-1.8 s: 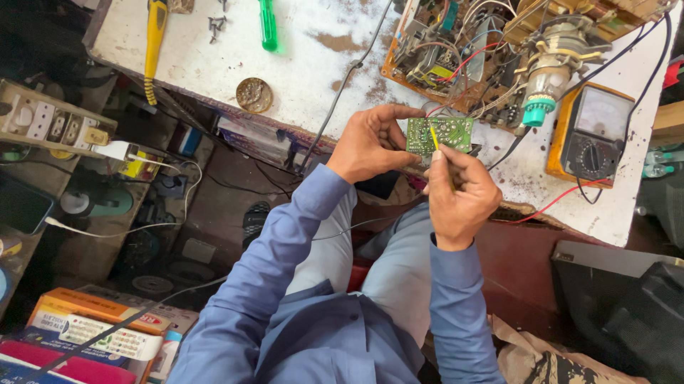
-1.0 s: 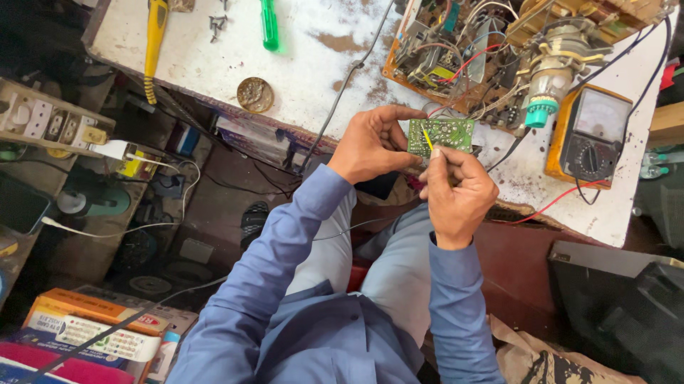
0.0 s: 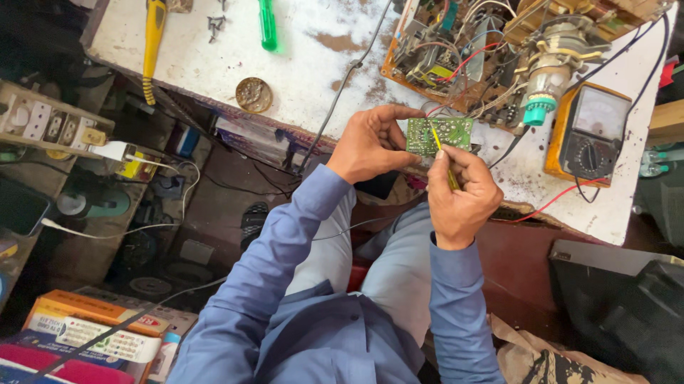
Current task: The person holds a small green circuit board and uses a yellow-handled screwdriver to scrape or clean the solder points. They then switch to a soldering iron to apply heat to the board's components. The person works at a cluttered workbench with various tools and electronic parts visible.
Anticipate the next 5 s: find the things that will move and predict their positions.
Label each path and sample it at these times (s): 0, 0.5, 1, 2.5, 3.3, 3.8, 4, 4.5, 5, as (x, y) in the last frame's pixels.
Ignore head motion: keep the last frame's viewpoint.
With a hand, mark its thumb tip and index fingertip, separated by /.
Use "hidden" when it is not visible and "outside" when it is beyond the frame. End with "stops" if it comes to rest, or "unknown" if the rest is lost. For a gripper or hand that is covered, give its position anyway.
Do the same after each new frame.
small yellow screwdriver: (445, 159) (444, 160) (439, 162) (436, 165) stops
right hand: (442, 153)/(446, 148) (439, 153)/(446, 148) (431, 158)/(439, 152) (431, 161)/(438, 153) (426, 163)/(429, 156) (431, 163)/(432, 158) (429, 162)/(428, 157) (436, 163)/(428, 169) (440, 161)/(428, 174)

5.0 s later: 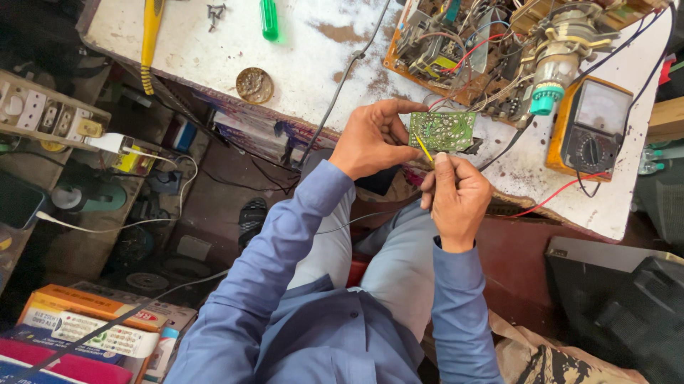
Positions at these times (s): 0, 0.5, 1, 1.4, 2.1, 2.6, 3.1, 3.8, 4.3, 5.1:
small green circuit board: (441, 130) (441, 130) (440, 130) (441, 130) (442, 130) (426, 145) (417, 146) (417, 146) (417, 146) (429, 156)
small yellow screwdriver: (435, 164) (435, 159) (436, 159) (436, 161) (435, 160) (444, 158) (322, 139) (237, 91) (276, 103) (508, 189)
left hand: (417, 155)/(424, 108) (418, 155)/(424, 109) (416, 154)/(424, 108) (416, 154)/(424, 107) (418, 153)/(425, 108) (398, 160)/(415, 113) (250, 105)/(193, 79) (241, 100)/(204, 78) (247, 102)/(205, 77) (385, 163)/(395, 147)
right hand: (442, 156)/(430, 169) (439, 153)/(430, 158) (433, 156)/(438, 151) (432, 157)/(439, 151) (431, 157)/(437, 151) (442, 157)/(443, 151) (316, 135)/(316, 124) (231, 92)/(228, 77) (269, 99)/(268, 99) (516, 199)/(512, 182)

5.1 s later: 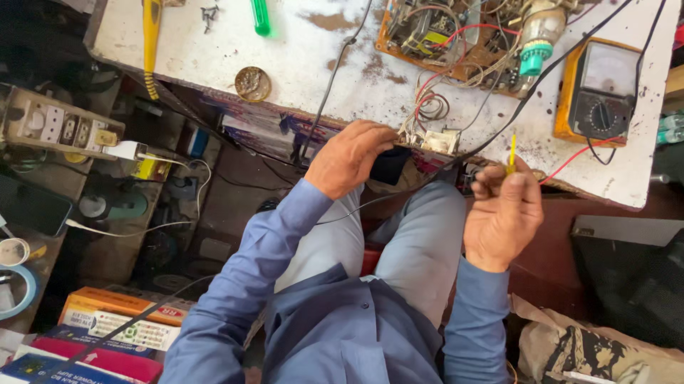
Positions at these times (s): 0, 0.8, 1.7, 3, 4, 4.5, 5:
small green circuit board: (430, 141) (446, 106) stops
small yellow screwdriver: (511, 166) (505, 102) (452, 145) (447, 144) (443, 143) (453, 153) (448, 147)
left hand: (385, 150)/(393, 133) (421, 138)/(430, 86) (416, 136)/(425, 86) stops
right hand: (519, 176)/(515, 159) (513, 113)/(510, 98) (452, 147)/(453, 130) (446, 142)/(444, 127) (442, 145)/(441, 129) (459, 148)/(450, 142) (454, 138)/(443, 135)

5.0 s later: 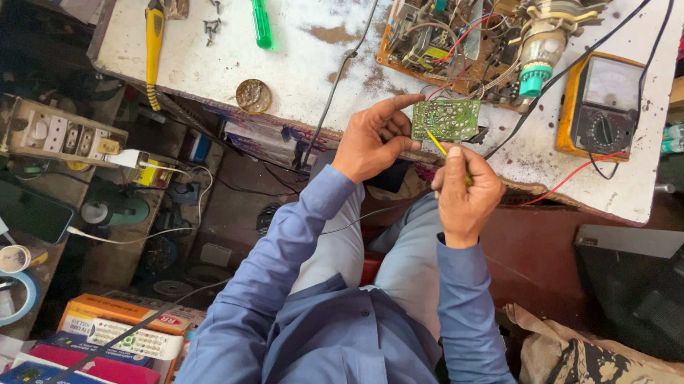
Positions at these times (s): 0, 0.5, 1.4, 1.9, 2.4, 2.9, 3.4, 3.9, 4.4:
right hand: (454, 149)/(444, 145) (451, 151)/(443, 145) (447, 156)/(447, 144) (446, 155)/(446, 146) (449, 160)/(452, 149) (449, 158)/(449, 146) (437, 163)/(436, 149) (442, 163)/(440, 150) (449, 165)/(449, 153)

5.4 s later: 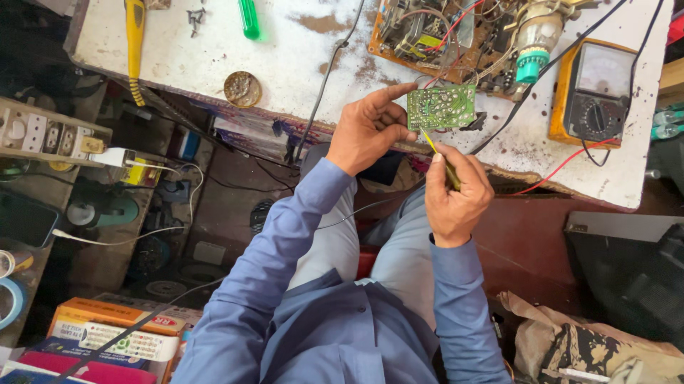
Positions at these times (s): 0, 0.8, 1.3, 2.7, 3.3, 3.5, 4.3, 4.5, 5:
small yellow screwdriver: (440, 158) (442, 159) (448, 159) (446, 160) (453, 159) (452, 158) (459, 156) (456, 154) (457, 144)
right hand: (441, 157)/(443, 144) (445, 156)/(445, 146) (453, 153)/(446, 147) (457, 153)/(447, 150) (467, 153)/(454, 150) (463, 152)/(453, 149) (456, 155)/(463, 145) (455, 154)/(461, 143) (454, 143)/(460, 133)

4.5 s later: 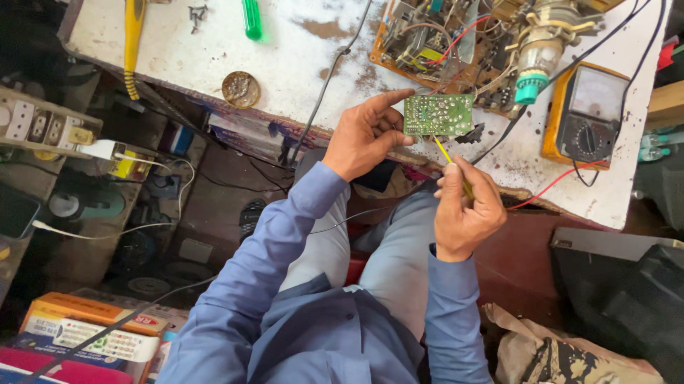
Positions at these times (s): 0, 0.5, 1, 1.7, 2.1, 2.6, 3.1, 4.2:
small yellow screwdriver: (452, 165) (453, 155) (448, 151) (445, 151) (398, 125) (336, 83) (285, 48) (285, 48)
yellow soldering iron: (134, 26) (134, 26) (134, 26) (134, 26) (134, 26) (134, 26) (135, 21) (592, 358)
left hand: (407, 139)/(411, 92) (403, 142)/(410, 96) (402, 143)/(410, 98) (402, 143)/(410, 97) (403, 145)/(400, 105) (404, 129)/(404, 87) (401, 139)/(406, 91) (397, 143)/(401, 96)
right hand: (452, 166)/(458, 155) (451, 155)/(458, 145) (445, 153)/(450, 143) (443, 154)/(449, 145) (393, 124)/(398, 108) (266, 34)/(262, 23) (142, 74)/(128, 43) (620, 337)/(599, 349)

